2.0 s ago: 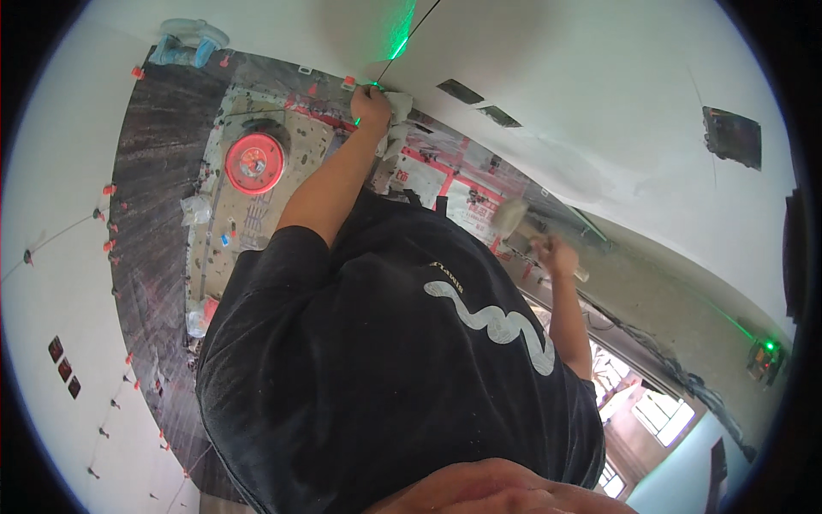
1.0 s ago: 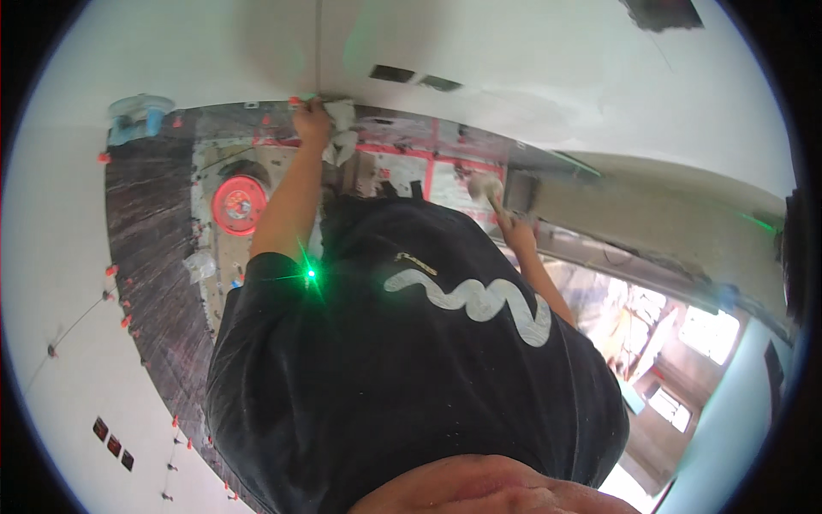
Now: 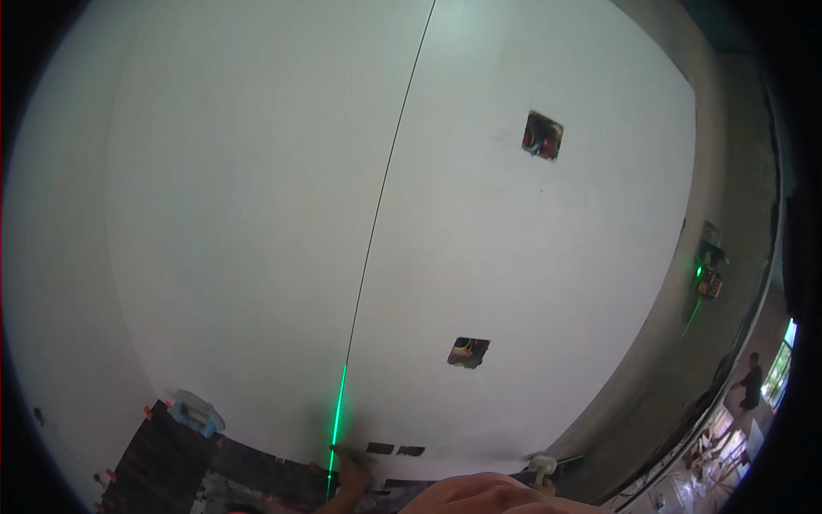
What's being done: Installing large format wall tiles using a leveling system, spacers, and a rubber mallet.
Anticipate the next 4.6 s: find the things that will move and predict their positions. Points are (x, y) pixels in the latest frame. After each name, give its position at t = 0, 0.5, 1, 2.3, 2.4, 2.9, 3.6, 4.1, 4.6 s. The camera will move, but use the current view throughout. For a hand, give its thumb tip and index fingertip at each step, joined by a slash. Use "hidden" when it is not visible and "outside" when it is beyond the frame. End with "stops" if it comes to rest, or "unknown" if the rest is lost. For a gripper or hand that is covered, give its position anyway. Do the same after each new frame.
white rubber mallet with wooden handle: (542, 469) (560, 458) hidden hidden hidden outside outside hidden hidden
white cloth rag: hidden hidden (347, 498) hidden hidden outside stops
left hand: (362, 461)/(332, 449) (359, 459)/(337, 450) (344, 476)/(331, 462) unknown
right hand: (540, 475)/(543, 474) (554, 468)/(566, 464) outside outside outside outside outside unknown

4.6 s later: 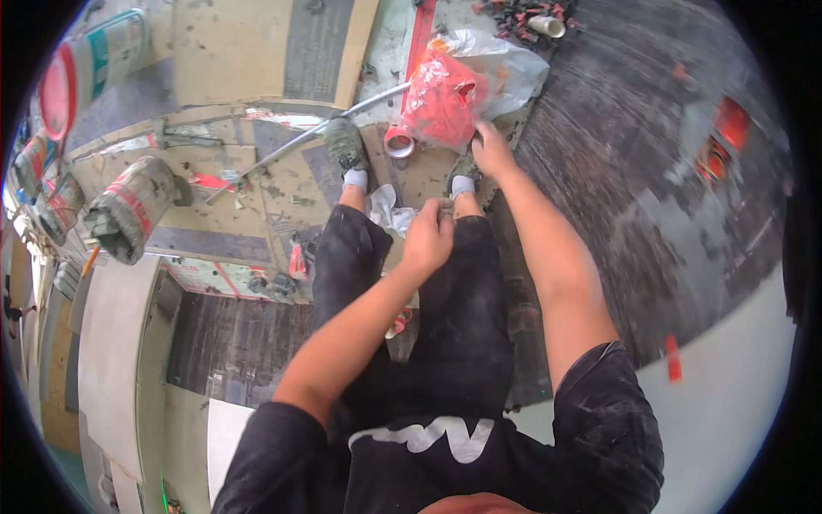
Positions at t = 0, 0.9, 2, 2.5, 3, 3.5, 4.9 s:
handful of red leveling wedges: hidden (439, 110) (439, 193) (461, 190) (345, 271) (241, 389) (319, 406)
handful of black tile leveling clips: hidden hidden hidden (511, 15) (596, 169) (119, 251) hidden
left hand: (445, 216)/(442, 206) (438, 177)/(439, 176) (448, 169)/(446, 172) (474, 173)/(473, 178) (349, 271)/(351, 268) (231, 390)/(234, 385) (313, 407)/(319, 405)
right hand: (473, 140)/(474, 121) (427, 113)/(443, 109) (479, 11)/outside (498, 11)/(516, 0) (579, 173)/(592, 159) (145, 258)/(130, 249) (132, 356)/(128, 352)

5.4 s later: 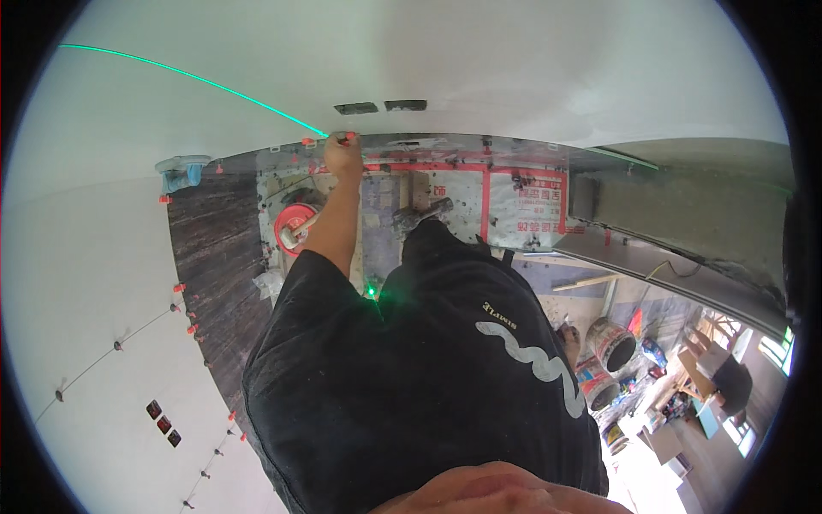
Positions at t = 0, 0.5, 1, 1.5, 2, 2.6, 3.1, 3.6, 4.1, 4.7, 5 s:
handful of red leveling wedges: (350, 165) (371, 160) (372, 155) (386, 155) (400, 205) (472, 213) (498, 195) (497, 189) (508, 170) (528, 155) (533, 167)
red leveling wedge: hidden hidden hidden hidden hidden (484, 202) (509, 174) (516, 164) (514, 146) (533, 140) (538, 142)
handful of black tile leveling clips: (564, 337) (570, 323) (577, 307) (583, 289) (571, 296) (586, 321) (590, 303) (592, 305) (592, 309) (588, 323) (589, 318)
left hand: (359, 137)/(346, 138) (354, 133)/(353, 138) (363, 135)/(363, 134) (365, 130)/(365, 132) (403, 181)/(406, 184) (483, 197)/(483, 192) (506, 175)/(506, 176) (513, 168)/(508, 170) (514, 153)/(514, 154) (532, 134)/(532, 137) (538, 140)/(536, 140)
right hand: (565, 327)/(565, 332) (572, 314)/(570, 323) (568, 307)/(570, 312) (588, 270)/(587, 273) (578, 284)/(576, 288) (591, 309)/(589, 312) (593, 292)/(591, 293) (595, 295)/(592, 297) (595, 299)/(592, 300) (594, 313)/(590, 313) (594, 308)/(591, 309)

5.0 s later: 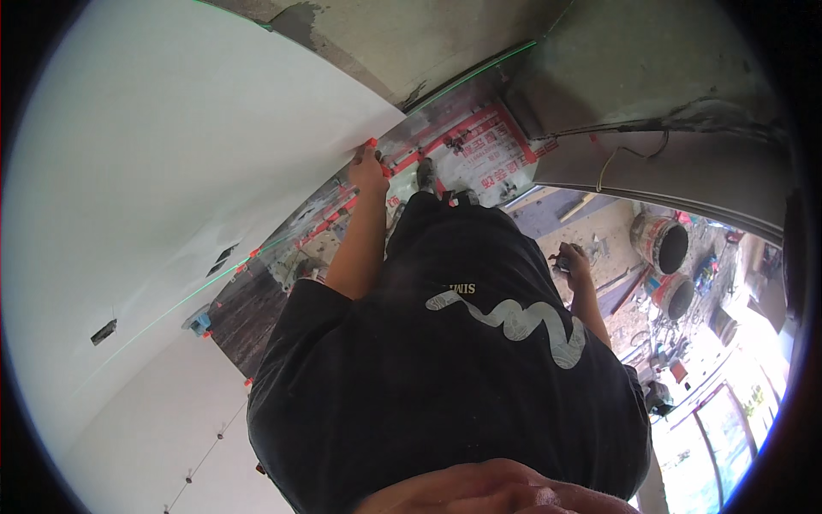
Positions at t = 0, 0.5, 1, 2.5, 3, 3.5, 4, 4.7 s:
handful of black tile leveling clips: (563, 261) (567, 248) (571, 252) (568, 248) (584, 243) (582, 241) (577, 231) (571, 230)
left hand: (370, 144)/(371, 143) (375, 148)/(370, 150) (376, 146)/(370, 144) (371, 140)/(382, 143) (380, 140)/(388, 146) (376, 144)/(381, 143) (374, 146)/(381, 146) (380, 137)/(384, 139)
right hand: (563, 247)/(563, 249) (566, 234)/(566, 237) (569, 238)/(568, 241) (567, 233)/(568, 236) (581, 225)/(582, 230) (580, 224)/(581, 226) (575, 216)/(577, 219) (563, 217)/(568, 220)

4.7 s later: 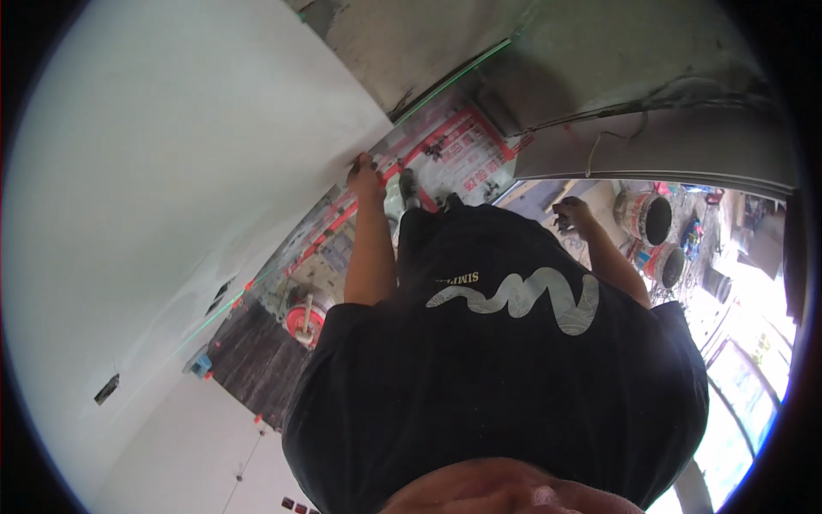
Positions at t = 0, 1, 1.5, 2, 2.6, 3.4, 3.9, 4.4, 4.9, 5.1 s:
handful of red leveling wedges: (379, 177) (366, 191) (364, 195) (393, 216) (358, 229) (336, 317) (311, 329) (289, 340) (289, 319) (289, 312)
handful of black tile leveling clips: (564, 218) (456, 187) (440, 187) (460, 193) (424, 195) (325, 318) (312, 340) (298, 347) (275, 314) (280, 303)
black tile leveling clip: hidden hidden hidden hidden hidden hidden hidden (290, 336) (266, 302) (265, 288)
left hand: (364, 153)/(369, 154) (358, 159)/(362, 160) (353, 166)/(357, 164) (378, 204)/(383, 204) (350, 223)/(349, 220) (311, 302)/(321, 291) (311, 339)/(305, 331) (301, 345)/(298, 342) (272, 311)/(276, 307) (272, 298)/(281, 295)
right hand: (555, 207)/(559, 209) (444, 185)/(451, 178) (427, 174)/(423, 181) (448, 177)/(447, 187) (412, 180)/(417, 183) (314, 321)/(315, 310) (327, 334)/(317, 323) (298, 341)/(291, 332) (265, 309)/(275, 301) (266, 293)/(275, 290)

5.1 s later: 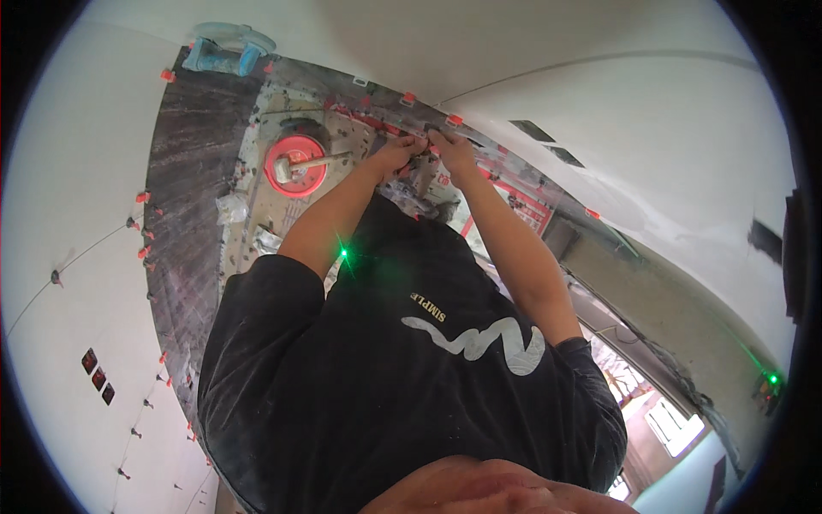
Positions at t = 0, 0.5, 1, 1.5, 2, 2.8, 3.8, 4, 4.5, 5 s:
handful of red leveling wedges: (430, 179) (418, 159) (412, 155) (423, 156) hidden hidden hidden hidden hidden hidden
handful of black tile leveling clips: (415, 154) (427, 147) (423, 145) (431, 145) (433, 147) (438, 117) (431, 133) stops
black tile leveling clip: (432, 130) (441, 118) (442, 115) (446, 113) (447, 112) (464, 109) (446, 116) stops
left hand: (425, 144)/(426, 152) (426, 124)/(432, 138) (431, 129)/(431, 137) (434, 123)/(440, 136) (438, 123)/(444, 135) (445, 120)/(440, 121) (439, 130)/(440, 132) (439, 130)/(435, 131) (432, 128)/(426, 123) (433, 128)/(429, 125)
right hand: (430, 134)/(428, 141) (434, 118)/(435, 127) (432, 117)/(443, 126) (441, 117)/(446, 124) (451, 115)/(440, 117) (442, 106)/(447, 104) (450, 121)/(449, 120) stops

